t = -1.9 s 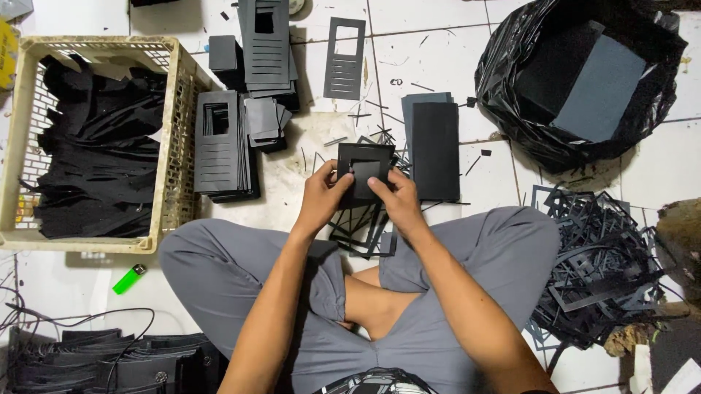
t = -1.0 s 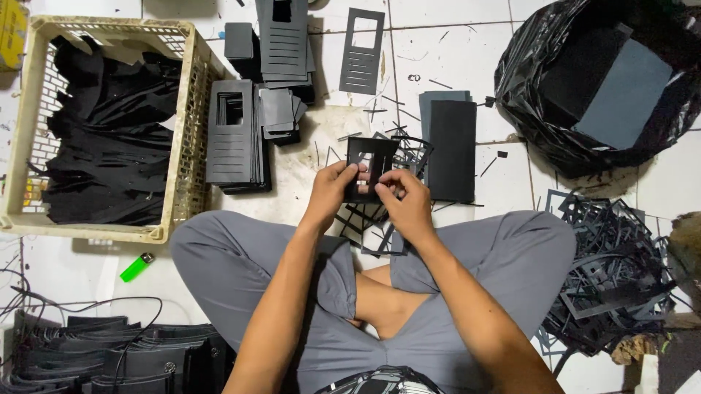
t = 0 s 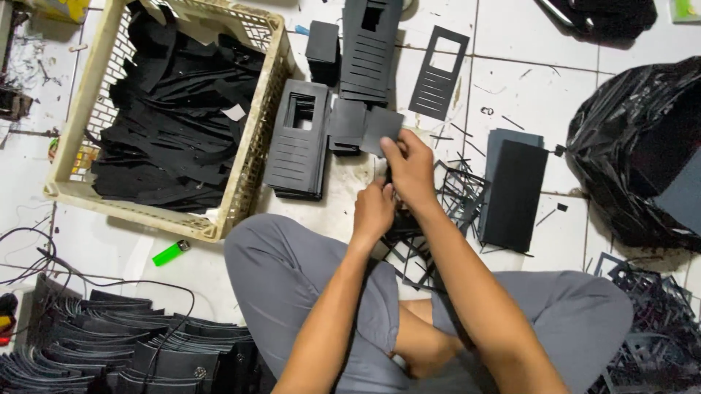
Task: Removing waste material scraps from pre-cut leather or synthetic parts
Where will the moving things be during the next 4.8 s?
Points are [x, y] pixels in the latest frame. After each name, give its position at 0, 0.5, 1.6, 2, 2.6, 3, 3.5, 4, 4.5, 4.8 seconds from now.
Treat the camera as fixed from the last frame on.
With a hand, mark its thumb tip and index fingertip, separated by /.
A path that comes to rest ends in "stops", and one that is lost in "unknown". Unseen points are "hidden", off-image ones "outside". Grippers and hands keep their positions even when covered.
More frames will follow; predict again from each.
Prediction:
black slotted leather panel with window: [401, 210] [407, 196] [426, 228] [434, 232] [426, 241] [471, 221] [420, 204] [409, 180] [440, 232] [441, 210]
small dark rectangular leather cutout: [380, 130] [349, 111] stops
thin black leather border scrap: [415, 160] [399, 159] [441, 215] [447, 211] [436, 231] [496, 195] [449, 215] [502, 221] [509, 213] [509, 213]
left hand: [388, 186]/[388, 186] [393, 180]/[405, 187] [437, 221]/[425, 229] [437, 211]/[431, 228] [369, 180]/[392, 184] [441, 205]/[450, 204] [409, 189]/[405, 201] [394, 171]/[395, 180] [429, 194]/[433, 195] [440, 206]/[434, 203]
right hand: [387, 143]/[385, 139] [410, 146]/[415, 133] [453, 217]/[448, 221] [469, 213]/[466, 202] [447, 232]/[437, 232] [514, 209]/[494, 210] [441, 220]/[435, 224] [444, 229]/[433, 230] [451, 223]/[448, 212] [446, 221]/[446, 212]

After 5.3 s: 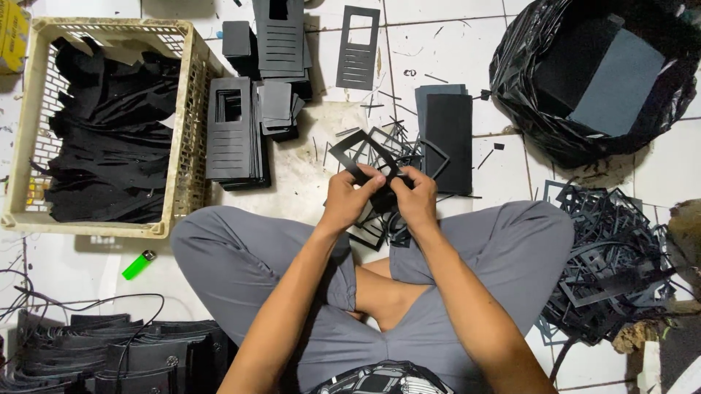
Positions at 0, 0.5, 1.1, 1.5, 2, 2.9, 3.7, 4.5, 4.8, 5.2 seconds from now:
black slotted leather panel with window: [370, 169] [372, 181] [368, 169] [372, 181] [376, 185] [374, 180] [373, 174] [365, 168] [366, 168] [370, 165]
left hand: [384, 180]/[382, 176] [374, 173]/[368, 172] [380, 180]/[375, 176] [379, 171]/[371, 173] [377, 177]/[371, 180] [378, 174]/[371, 176] [375, 165]/[369, 171] [369, 165]/[367, 173] [379, 172]/[370, 174] [380, 177]/[376, 177]

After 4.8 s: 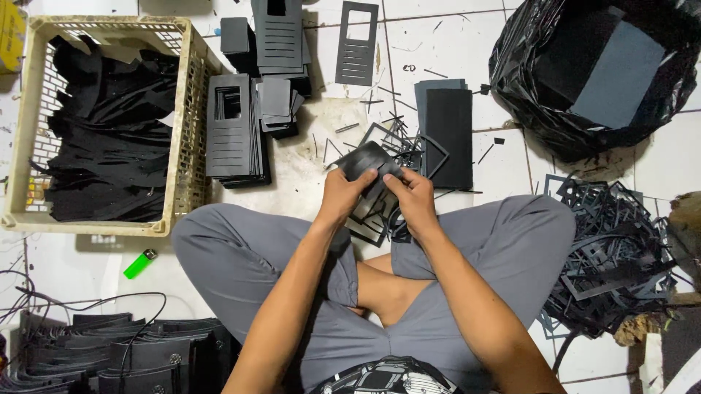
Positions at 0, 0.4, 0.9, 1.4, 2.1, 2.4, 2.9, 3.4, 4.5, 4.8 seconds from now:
black slotted leather panel with window: [367, 165] [371, 162] [373, 167] [371, 170] [365, 165] [363, 163] [360, 164] [352, 161] [374, 179] [361, 166]
left hand: [380, 169]/[371, 171] [381, 174]/[377, 174] [379, 169]/[374, 171] [357, 162]/[366, 167] [356, 163]/[362, 165] [354, 163]/[361, 167] [347, 156]/[355, 165] [335, 152]/[341, 160] [361, 160]/[366, 179] [348, 155]/[354, 173]
right hand: [389, 177]/[386, 173] [389, 181]/[388, 177] [400, 176]/[394, 167] [387, 180]/[397, 149] [380, 175]/[379, 175] [371, 185]/[375, 172] [388, 172]/[385, 173] [400, 171]/[401, 186] [394, 166]/[393, 166] [419, 161]/[417, 161]

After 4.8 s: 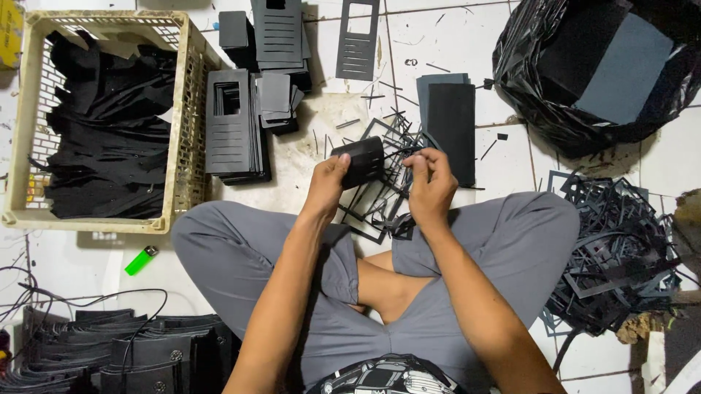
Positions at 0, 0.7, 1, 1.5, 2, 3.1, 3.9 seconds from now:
black slotted leather panel with window: [360, 162] [379, 166] [379, 170] [376, 171] [375, 175] stops
left hand: [347, 151]/[353, 169] [373, 175]/[378, 177] [370, 175]/[378, 175] [371, 177]/[373, 190] [365, 174]/[369, 170] [370, 178]/[374, 182] [370, 171]/[376, 159]
right hand: [419, 157]/[417, 157] [385, 167]/[382, 166] [386, 167]/[386, 168] [379, 177]/[378, 169] [427, 153]/[425, 151] [400, 161]/[395, 162] [392, 170]/[402, 140]

